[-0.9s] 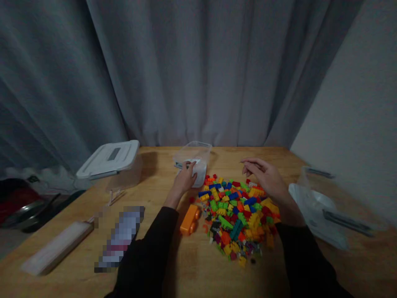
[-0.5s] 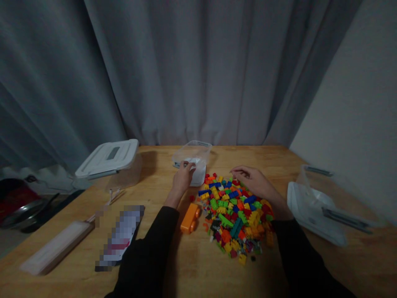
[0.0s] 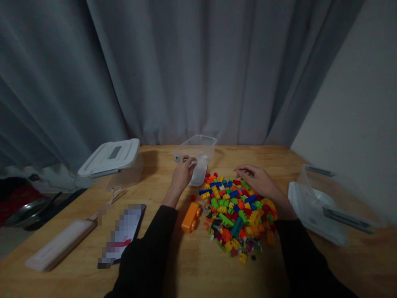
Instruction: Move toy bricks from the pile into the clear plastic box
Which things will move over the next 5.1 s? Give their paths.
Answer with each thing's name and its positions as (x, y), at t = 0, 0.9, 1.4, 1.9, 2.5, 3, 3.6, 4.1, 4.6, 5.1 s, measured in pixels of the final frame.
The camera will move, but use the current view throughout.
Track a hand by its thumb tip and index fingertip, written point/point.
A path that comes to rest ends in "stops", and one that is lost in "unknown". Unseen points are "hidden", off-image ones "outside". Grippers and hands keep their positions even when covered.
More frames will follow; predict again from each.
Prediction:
clear plastic box with gray latches: (196, 151) (228, 172) (258, 237) (255, 291) (245, 286) (236, 270) (234, 274) stops
left hand: (195, 163)/(197, 161) (192, 190)/(201, 184) (182, 261)/(193, 270) outside (199, 257)/(205, 222) unknown
right hand: (238, 172)/(235, 173) (282, 156)/(273, 157) unknown

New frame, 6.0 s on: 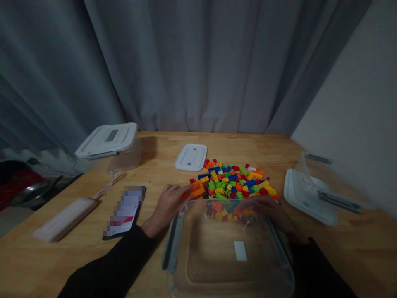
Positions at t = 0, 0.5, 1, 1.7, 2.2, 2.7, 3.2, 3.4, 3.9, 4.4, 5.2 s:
large orange wagon brick: (197, 190) (195, 190) (196, 189) (217, 208) (214, 235) (211, 226) (212, 224) (213, 224) (213, 224) (213, 224) (206, 225)
left hand: (190, 197)/(193, 187) (191, 201)/(196, 196) (190, 198)/(194, 194) (209, 221)/(213, 217) (205, 233)/(206, 246) (200, 232)/(206, 242) (201, 230)/(203, 241) (201, 229)/(203, 241) (201, 227)/(203, 240) (201, 227)/(204, 241) (202, 209)/(207, 196)

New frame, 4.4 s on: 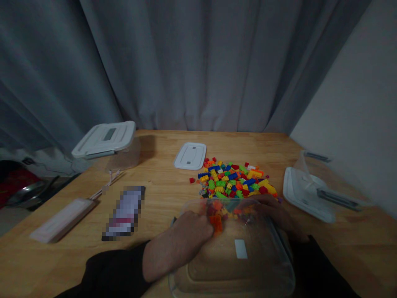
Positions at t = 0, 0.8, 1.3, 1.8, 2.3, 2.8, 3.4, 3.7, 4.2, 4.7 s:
left hand: (202, 227)/(205, 240) (203, 209)/(207, 195) (188, 218)/(204, 191) (185, 219)/(208, 206) (186, 218)/(209, 206) (186, 218)/(209, 204) (186, 219)/(208, 201) (187, 219)/(210, 201) stops
right hand: (251, 204)/(241, 209) (250, 204)/(240, 208) (273, 180)/(272, 182) (269, 186)/(266, 181) (268, 188)/(265, 183) (267, 188)/(265, 181) (273, 183)/(274, 173) (272, 182)/(274, 172) (270, 183)/(274, 172) (269, 185)/(269, 173)

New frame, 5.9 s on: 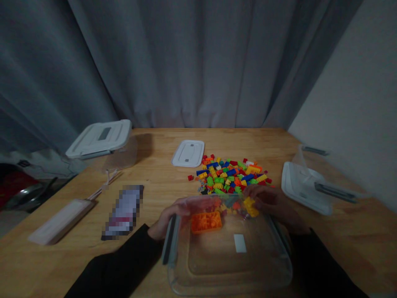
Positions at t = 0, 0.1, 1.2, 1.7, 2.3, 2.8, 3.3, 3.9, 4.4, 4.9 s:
yellow toy brick: (251, 207) (249, 206) (237, 236) stops
right hand: (254, 206)/(253, 199) (253, 208)/(252, 202) (268, 174)/(268, 173) (265, 177)/(265, 175) (262, 182)/(262, 182) (262, 182)/(262, 181) (264, 181)/(264, 179) (267, 179)/(266, 179) stops

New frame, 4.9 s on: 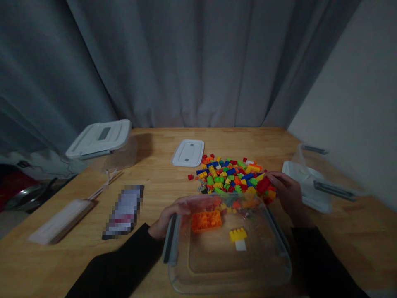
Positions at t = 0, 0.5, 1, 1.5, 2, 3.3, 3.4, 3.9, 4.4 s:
long red toy brick: (263, 185) (261, 193) (255, 201) (252, 203) (243, 228) hidden hidden (229, 220) (229, 220)
right hand: (269, 177)/(266, 177) (264, 182)/(261, 183) (257, 189)/(254, 188) (253, 192)/(250, 186) (242, 223)/(237, 221) (239, 212)/(236, 220) (238, 214)/(234, 221) (226, 210)/(223, 214) (249, 166)/(246, 167)

